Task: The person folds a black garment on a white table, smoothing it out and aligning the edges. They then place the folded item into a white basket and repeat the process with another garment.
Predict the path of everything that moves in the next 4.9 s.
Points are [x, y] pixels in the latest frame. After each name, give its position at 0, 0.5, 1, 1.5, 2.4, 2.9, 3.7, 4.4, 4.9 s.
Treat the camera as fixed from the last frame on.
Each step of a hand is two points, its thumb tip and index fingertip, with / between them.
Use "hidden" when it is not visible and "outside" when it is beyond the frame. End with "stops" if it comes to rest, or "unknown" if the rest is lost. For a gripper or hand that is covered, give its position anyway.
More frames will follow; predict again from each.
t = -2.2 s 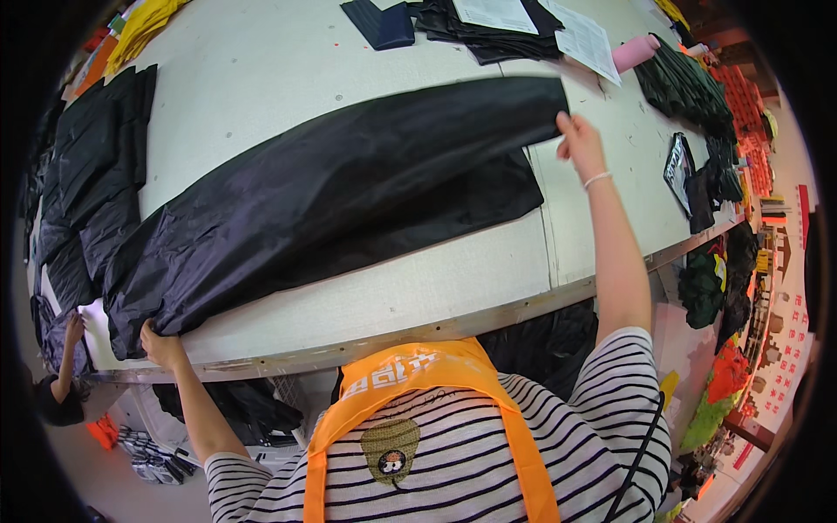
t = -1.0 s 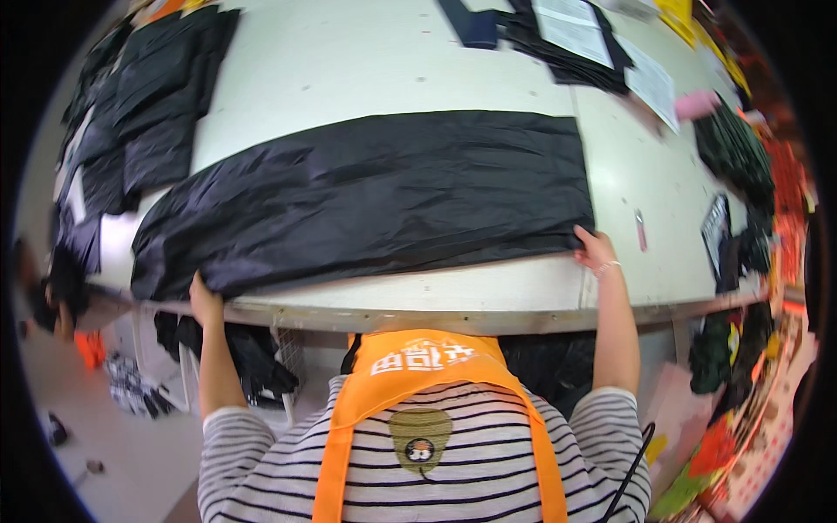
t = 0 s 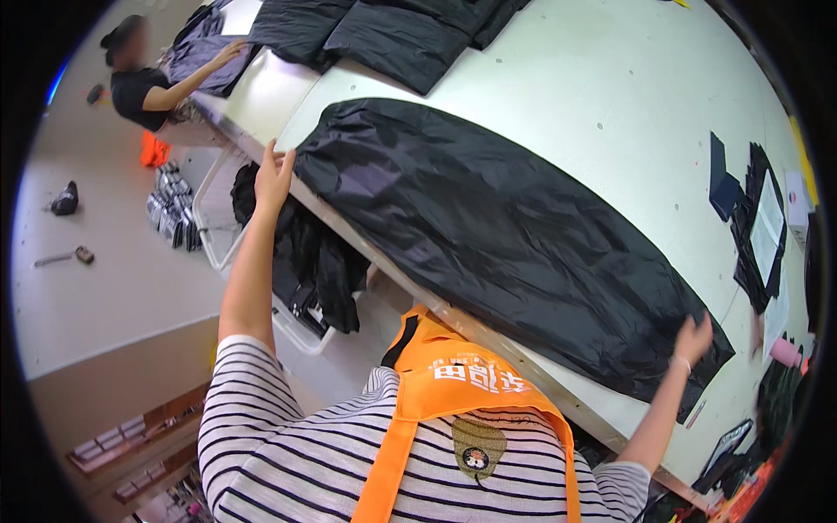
black trousers: [504, 235] [453, 199] [458, 181] [508, 264] [508, 264] [508, 264] [568, 263] [574, 237] [534, 282]
left hand: [295, 154]/[275, 142] [337, 108]/[332, 107] [320, 104]/[341, 125] [384, 121]/[377, 96] [503, 292]/[531, 260] [515, 289]/[544, 257] [393, 191]/[429, 170] [390, 174]/[414, 162] [392, 195]/[374, 193]
right hand: [692, 317]/[706, 313] [501, 162]/[506, 173] [490, 150]/[502, 124] [490, 186]/[497, 166] [704, 336]/[717, 344] [709, 370]/[716, 374] [669, 406]/[678, 375] [671, 370]/[674, 349] [667, 380]/[668, 385]

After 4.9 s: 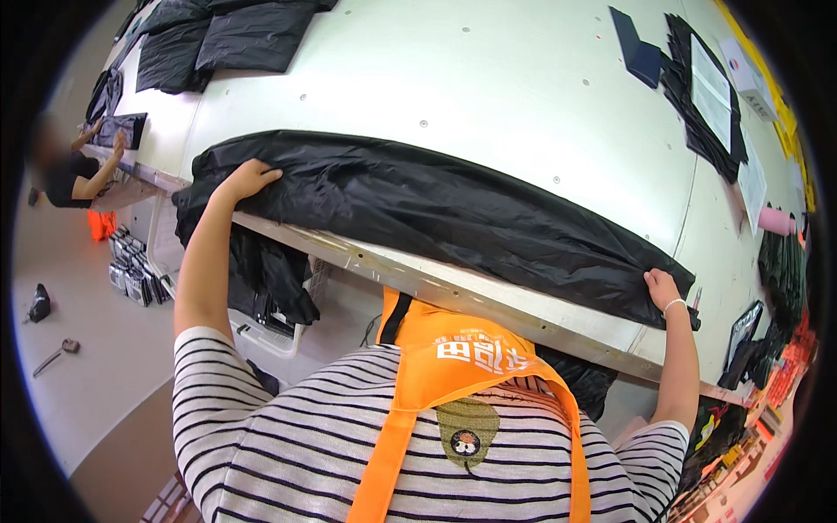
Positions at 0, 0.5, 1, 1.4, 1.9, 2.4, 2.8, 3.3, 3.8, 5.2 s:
black trousers: [445, 207] [429, 198] [365, 184] [377, 148] [420, 214] [432, 227] [379, 129] [377, 192] [346, 188] [464, 209]
left hand: [281, 174]/[269, 179] [297, 163]/[269, 166] [277, 182]/[269, 166] [226, 171]/[222, 165] [227, 203]/[234, 182] [248, 133]/[246, 120] [155, 181]/[154, 172] [316, 244]/[315, 212] [213, 205]/[193, 208] [307, 132]/[302, 129]
right hand: [647, 274]/[650, 280] [579, 217]/[589, 200] [334, 185]/[330, 155] [576, 225]/[581, 199] [573, 298]/[577, 294] [632, 254]/[641, 242] [675, 298]/[675, 297] [444, 143]/[441, 139] [380, 183]/[374, 163] [643, 272]/[655, 272]

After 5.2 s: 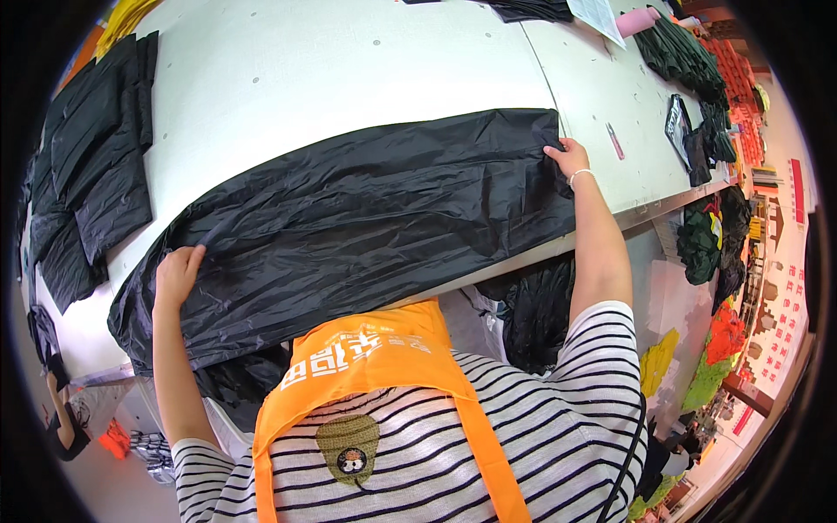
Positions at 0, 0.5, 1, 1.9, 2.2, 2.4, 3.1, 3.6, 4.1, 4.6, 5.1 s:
black trousers: [353, 220] [348, 227] [352, 227] [350, 237] [357, 236] [359, 225] [320, 238] [335, 290] [330, 209] [334, 194] [345, 207]
left hand: [198, 255]/[194, 256] [168, 276]/[164, 272] [168, 249]/[162, 255] [163, 266]/[156, 265] [164, 245]/[155, 242] [189, 232]/[166, 220] [184, 353]/[190, 359] [115, 387]/[117, 373] [172, 252]/[153, 230] [178, 228]/[181, 179] [172, 332]/[167, 324]
right hand: [545, 148]/[556, 141] [667, 214]/[666, 205] [567, 176]/[561, 183] [652, 274]/[657, 271] [625, 143]/[629, 137] [552, 128]/[565, 125] [565, 214]/[573, 213] [658, 184]/[653, 165] [535, 128]/[534, 102] [512, 117]/[494, 93] [552, 248]/[530, 230]

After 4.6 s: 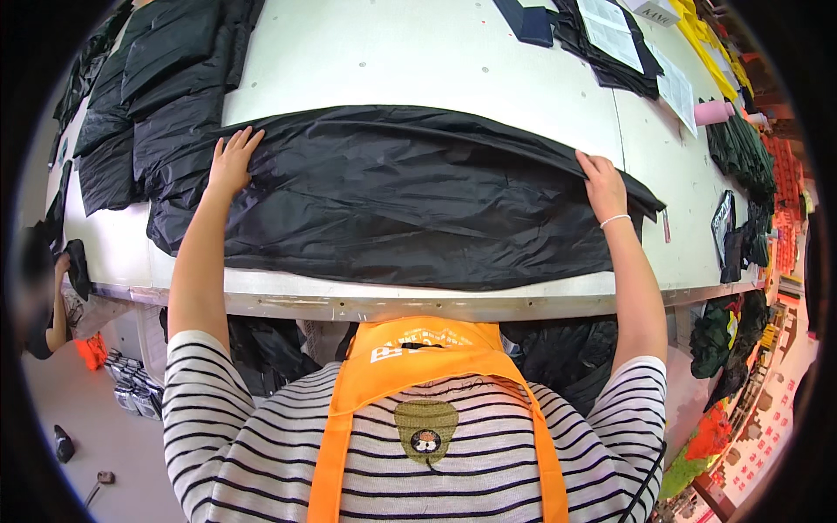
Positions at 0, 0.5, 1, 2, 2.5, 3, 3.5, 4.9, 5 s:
black trousers: [405, 196] [415, 214] [386, 211] [334, 229] [324, 227] [338, 217] [403, 205] [409, 205] [418, 208]
left hand: [241, 174]/[260, 128] [203, 272]/[201, 263] [254, 226]/[234, 205] [285, 293]/[281, 257] [293, 301]/[291, 267] [287, 307]/[285, 267] [261, 307]/[265, 262] [154, 301]/[163, 289] [155, 307]/[164, 296]
right hand: [588, 179]/[580, 152] [589, 309]/[576, 288] [613, 207]/[626, 191] [264, 177]/[260, 157] [223, 152]/[219, 138] [206, 189]/[200, 167] [552, 132]/[568, 122] [599, 262]/[615, 243] [606, 261]/[624, 252]

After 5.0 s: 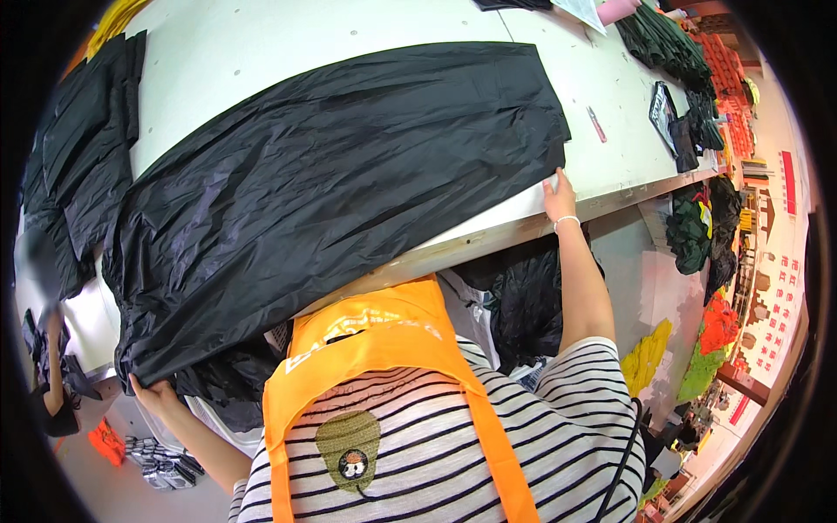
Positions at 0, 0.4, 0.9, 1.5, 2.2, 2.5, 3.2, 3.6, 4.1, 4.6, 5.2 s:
black trousers: [327, 186] [338, 184] [365, 150] [367, 139] [291, 185] [254, 215] [256, 227] [294, 224] [315, 221] [354, 209] [354, 209]
left hand: [130, 371]/[134, 358] [137, 376]/[142, 366] [81, 234]/[94, 213] [198, 293]/[172, 276] [166, 315]/[145, 312] [229, 325]/[194, 310] [105, 265]/[109, 267] [114, 264]/[114, 268] [253, 287]/[233, 254] [313, 257]/[295, 216] [294, 277]/[269, 231]
right hand: [543, 178]/[559, 164] [571, 155]/[573, 167] [596, 48]/[596, 55] [558, 122]/[568, 130] [570, 143]/[579, 153] [466, 79]/[474, 61] [192, 163]/[198, 157] [222, 317]/[206, 294] [191, 177]/[197, 169] [286, 140]/[293, 104] [494, 181]/[482, 143]

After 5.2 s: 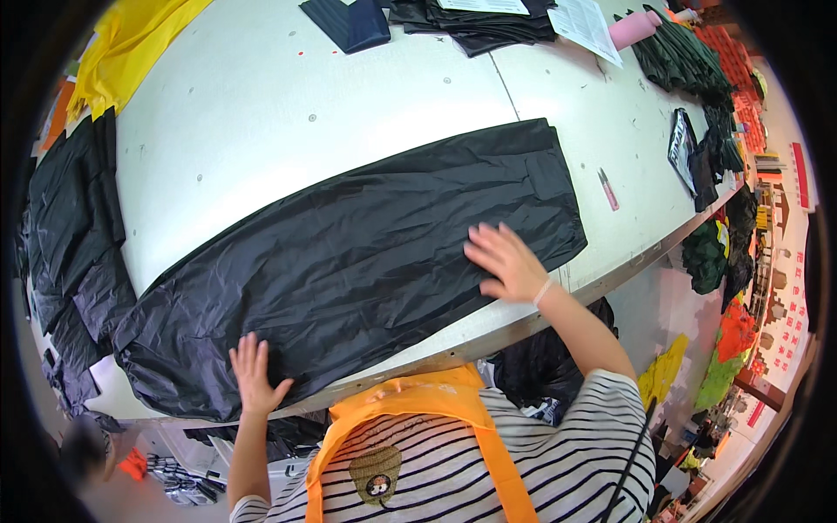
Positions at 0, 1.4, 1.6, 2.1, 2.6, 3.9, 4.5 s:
black trousers: [360, 261] [330, 284] [327, 291] [293, 311] [275, 322] [326, 316] [225, 377]
left hand: [291, 380]/[262, 342] [196, 343]/[189, 360] [207, 344]/[201, 359] [177, 421]/[149, 398] [133, 385]/[137, 391] [323, 348]/[301, 310] [239, 312]/[251, 285]
right hand: [483, 289]/[470, 249] [519, 208]/[523, 183] [291, 337]/[266, 323] [238, 359]/[214, 346] unknown

